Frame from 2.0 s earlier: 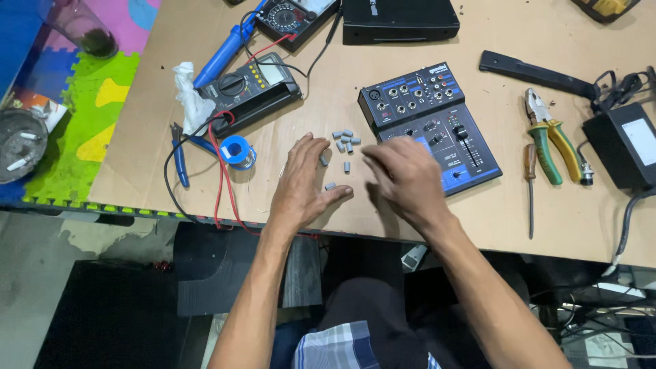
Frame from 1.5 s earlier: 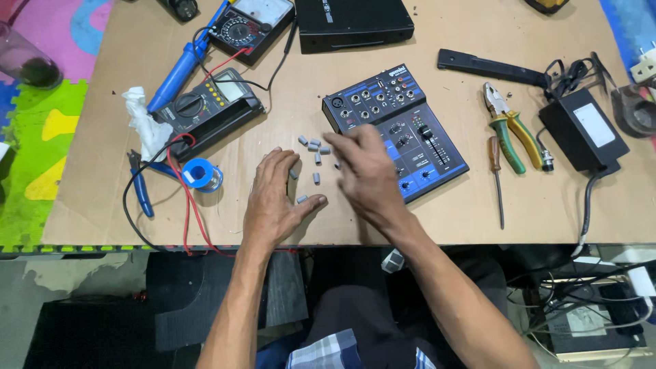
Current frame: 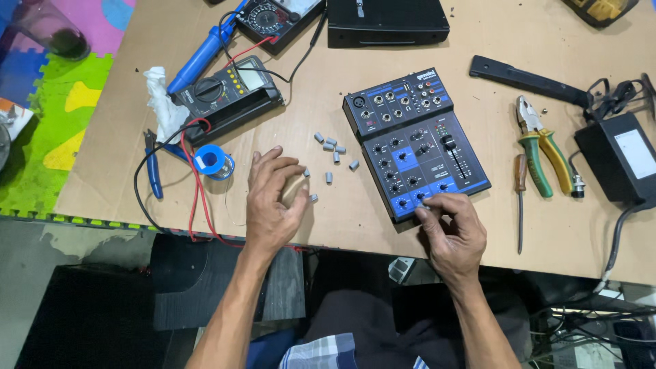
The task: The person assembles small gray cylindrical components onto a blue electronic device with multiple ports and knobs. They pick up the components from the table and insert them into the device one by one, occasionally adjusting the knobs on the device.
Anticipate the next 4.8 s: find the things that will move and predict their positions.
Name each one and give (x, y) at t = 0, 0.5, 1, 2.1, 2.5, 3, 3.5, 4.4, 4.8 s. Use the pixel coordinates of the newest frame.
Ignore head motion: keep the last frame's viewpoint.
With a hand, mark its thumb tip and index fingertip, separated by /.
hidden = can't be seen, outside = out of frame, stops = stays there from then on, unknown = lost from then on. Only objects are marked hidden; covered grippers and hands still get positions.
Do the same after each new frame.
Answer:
gray knob cap with white top: (420, 206) (420, 207) (415, 147) (378, 145) (375, 149) hidden hidden hidden (379, 145)
gray knob cap: (354, 164) (354, 164) (354, 164) (354, 164) (354, 164) (354, 164) (354, 164) (387, 154) (403, 150)
gray knob cap: (306, 173) (324, 167) stops
gray knob cap: (314, 198) (312, 188) (310, 179) (310, 177) (311, 178) (309, 176) (310, 175) hidden hidden
left hand: (305, 188)/(304, 170) (317, 191)/(316, 187) (319, 178)/(315, 175) (318, 174)/(313, 172) stops
right hand: (420, 204)/(428, 199) (416, 206)/(423, 199) (416, 148)/(416, 141) (381, 151)/(382, 131) (377, 149)/(378, 145) (371, 145)/(376, 140) (357, 155)/(354, 149) (355, 153)/(358, 147) (393, 151)/(400, 142)

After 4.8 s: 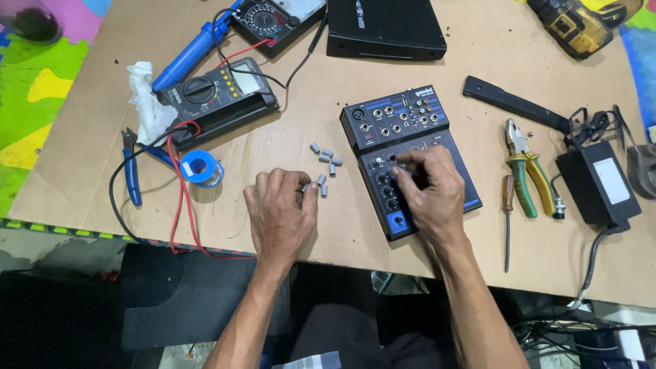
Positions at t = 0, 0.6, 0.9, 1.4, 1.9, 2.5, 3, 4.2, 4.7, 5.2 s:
gray knob cap: (402, 166) (405, 164) (412, 151) (397, 151) hidden hidden hidden hidden hidden hidden
gray knob cap: (332, 169) (332, 169) (332, 169) (332, 169) (332, 169) (332, 169) hidden hidden (364, 206) (368, 212)
left hand: (313, 185)/(309, 183) (314, 185)/(310, 184) (313, 186)/(310, 183) (314, 185)/(310, 183) (313, 185)/(308, 183) (311, 186)/(309, 175) (314, 177)/(311, 161) (319, 147)/(325, 137) (317, 179)/(323, 166) (314, 172)/(322, 162)
right hand: (393, 167)/(401, 159) (395, 164)/(406, 156) (405, 153)/(413, 144) (392, 152)/(397, 148) (390, 154)/(392, 148) (338, 184)/(334, 181) (327, 148)/(331, 153) (357, 185)/(350, 178) (365, 212)/(366, 203) (369, 215)/(371, 208)

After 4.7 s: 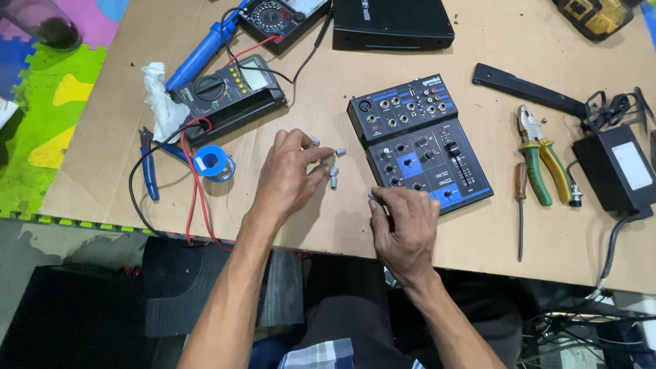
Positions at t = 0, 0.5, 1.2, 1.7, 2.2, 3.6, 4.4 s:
gray knob cap: (333, 181) (333, 181) (333, 181) (333, 181) (333, 181) (320, 180) hidden
left hand: (325, 169)/(331, 156) (321, 162)/(329, 152) (315, 160)/(327, 149) (310, 144)/(319, 131) (325, 177)/(321, 165) (327, 165)/(334, 159) (354, 189)/(357, 185)
right hand: (372, 200)/(373, 191) (376, 203)/(378, 196) (373, 202)/(376, 194) (373, 202)/(375, 195) (374, 201)/(376, 195) (369, 206)/(369, 197) (352, 199)/(358, 184)

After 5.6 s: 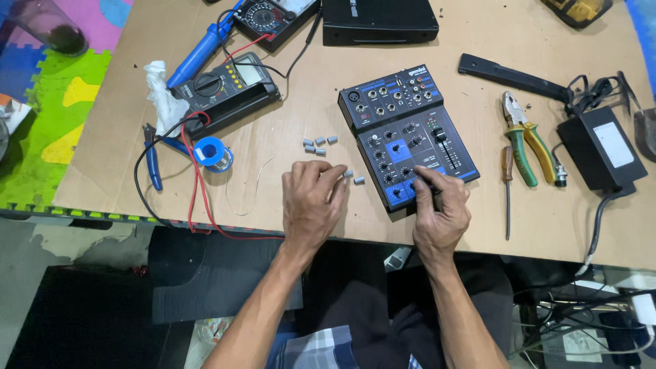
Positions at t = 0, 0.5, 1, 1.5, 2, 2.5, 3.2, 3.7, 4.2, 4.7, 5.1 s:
left hand: (344, 181)/(345, 171) (356, 175)/(356, 174) (309, 162)/(316, 145) (336, 143)/(335, 136) (338, 151)/(340, 142) (342, 157)/(342, 152) (335, 153)/(336, 148) (322, 149)/(323, 138) (343, 166)/(341, 160) (312, 145)/(315, 136) (298, 140)/(302, 128)
right hand: (417, 176)/(420, 171) (474, 173)/(482, 180) (421, 178)/(430, 174) (348, 179)/(351, 176) (348, 179)/(351, 173) (347, 178)/(349, 175) (349, 182)/(353, 173) (391, 171)/(389, 166) (415, 148)/(413, 142) (373, 142)/(370, 134) (357, 141)/(354, 133)

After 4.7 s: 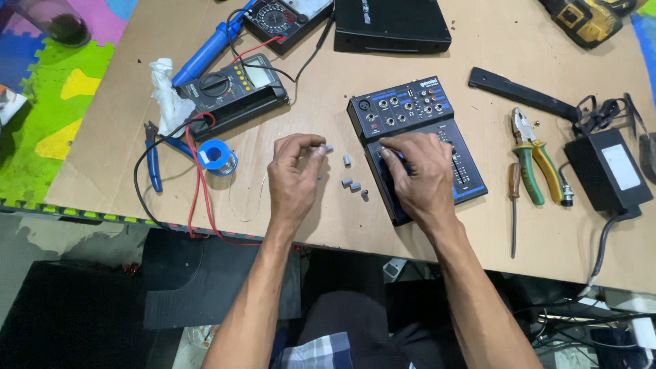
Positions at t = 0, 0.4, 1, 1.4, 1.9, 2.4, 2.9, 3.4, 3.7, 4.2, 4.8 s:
gray knob cap: (346, 160) (346, 160) (402, 168) (444, 174) (416, 153) (407, 155) (409, 154) (400, 153) (401, 152) (401, 153) hidden
left hand: (320, 151)/(324, 142) (307, 146)/(311, 134) (310, 145)/(313, 134) (320, 150)/(325, 140) (358, 145)/(361, 134) (404, 144)/(405, 137) (405, 146)/(402, 137) (400, 145)/(407, 138) (398, 147)/(405, 140) (392, 149)/(402, 144) (406, 144)/(406, 141)
right hand: (383, 152)/(380, 144) (367, 149)/(364, 142) (349, 158)/(348, 149) (442, 171)/(451, 170) (414, 156)/(416, 149) (404, 157)/(414, 145) (410, 162)/(417, 149) (399, 156)/(411, 151) (399, 156)/(408, 152) (400, 159)/(407, 152) (425, 156)/(424, 149)

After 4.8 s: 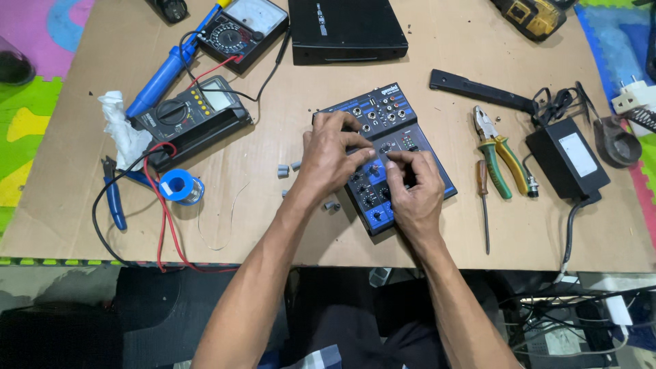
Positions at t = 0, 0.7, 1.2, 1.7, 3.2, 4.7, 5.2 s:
left hand: (371, 153)/(371, 150) (317, 135)/(316, 131) (318, 136)/(317, 130) (319, 141)/(318, 141) (343, 154)/(323, 121) stops
right hand: (389, 163)/(388, 156) (365, 164)/(371, 144) (364, 158)/(365, 152) (367, 146)/(369, 149) (386, 194)/(388, 188) (386, 194)/(368, 191) (379, 199)/(367, 174)

